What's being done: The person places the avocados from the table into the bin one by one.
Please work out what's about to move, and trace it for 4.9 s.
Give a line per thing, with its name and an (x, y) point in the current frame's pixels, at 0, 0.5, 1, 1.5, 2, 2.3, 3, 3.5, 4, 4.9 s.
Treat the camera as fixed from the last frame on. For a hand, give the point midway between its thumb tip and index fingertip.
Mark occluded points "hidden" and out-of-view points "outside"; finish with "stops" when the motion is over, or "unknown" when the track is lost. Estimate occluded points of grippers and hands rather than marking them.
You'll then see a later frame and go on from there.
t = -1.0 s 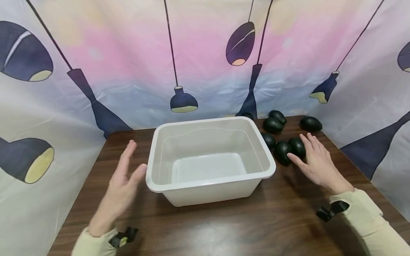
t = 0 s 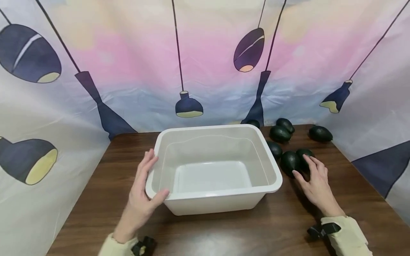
dark green avocado: (290, 164) (290, 164) (290, 164) (290, 164) (290, 164) (291, 160) (290, 160) (290, 160) (301, 150) (273, 157)
left hand: (157, 173) (170, 169) (164, 167) stops
right hand: (295, 163) (297, 162) (302, 160) (307, 160) (293, 162) (291, 163) (291, 164) (292, 162) (306, 153) (279, 157)

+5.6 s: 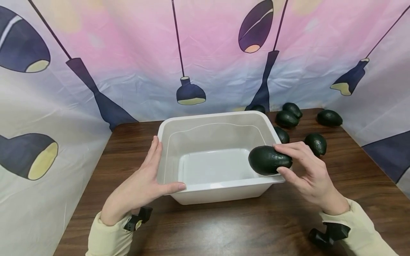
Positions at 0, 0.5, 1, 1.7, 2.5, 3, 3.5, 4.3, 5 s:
dark green avocado: (269, 160) (264, 162) (263, 164) (196, 167) stops
dark green avocado: (315, 144) (315, 144) (315, 144) (315, 144) (315, 144) (315, 144) (314, 146) (316, 140) (312, 125)
right hand: (273, 159) (266, 160) (264, 160) (282, 154) (330, 125) (323, 135) (309, 141) (311, 135) (306, 125)

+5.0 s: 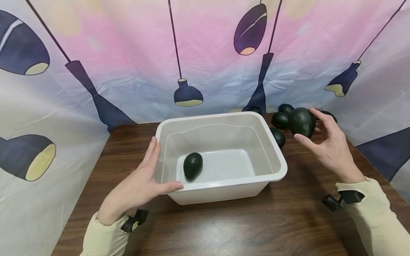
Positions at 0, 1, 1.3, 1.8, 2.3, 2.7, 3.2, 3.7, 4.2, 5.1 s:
dark green avocado: (302, 123) (265, 147) (261, 148) (259, 151) (258, 158) (222, 160) stops
right hand: (300, 125) (262, 148) (257, 150) (254, 152) (255, 152) (264, 145) (281, 125) (282, 127) (274, 133) (272, 133)

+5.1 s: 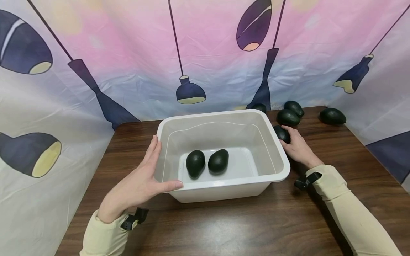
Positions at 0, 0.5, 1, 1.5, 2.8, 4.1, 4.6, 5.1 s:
dark green avocado: (282, 135) (287, 132) (293, 117) (287, 115) (254, 153) (219, 156) stops
right hand: (276, 132) (282, 128) (289, 115) (282, 116) (253, 134) (277, 133) (271, 151) (266, 158)

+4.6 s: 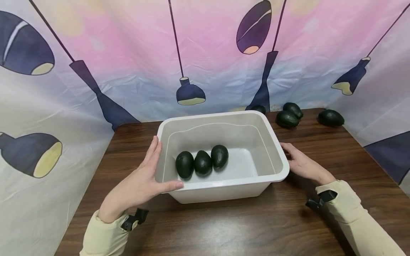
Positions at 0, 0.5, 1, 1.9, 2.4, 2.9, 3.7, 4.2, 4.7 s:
dark green avocado: hidden hidden hidden (293, 137) (290, 123) (268, 122) (201, 180) stops
right hand: (270, 152) (265, 159) (263, 161) (286, 136) (287, 122) (263, 122) (258, 117) (276, 111) (302, 108)

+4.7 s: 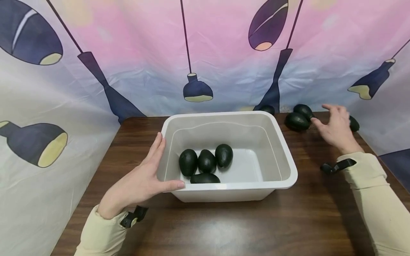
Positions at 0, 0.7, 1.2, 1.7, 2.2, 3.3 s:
dark green avocado: (352, 124) (341, 122) (339, 123) (337, 126) (336, 126) (336, 110)
right hand: (315, 110) (347, 115) (347, 119) (340, 119) (338, 121) (331, 106)

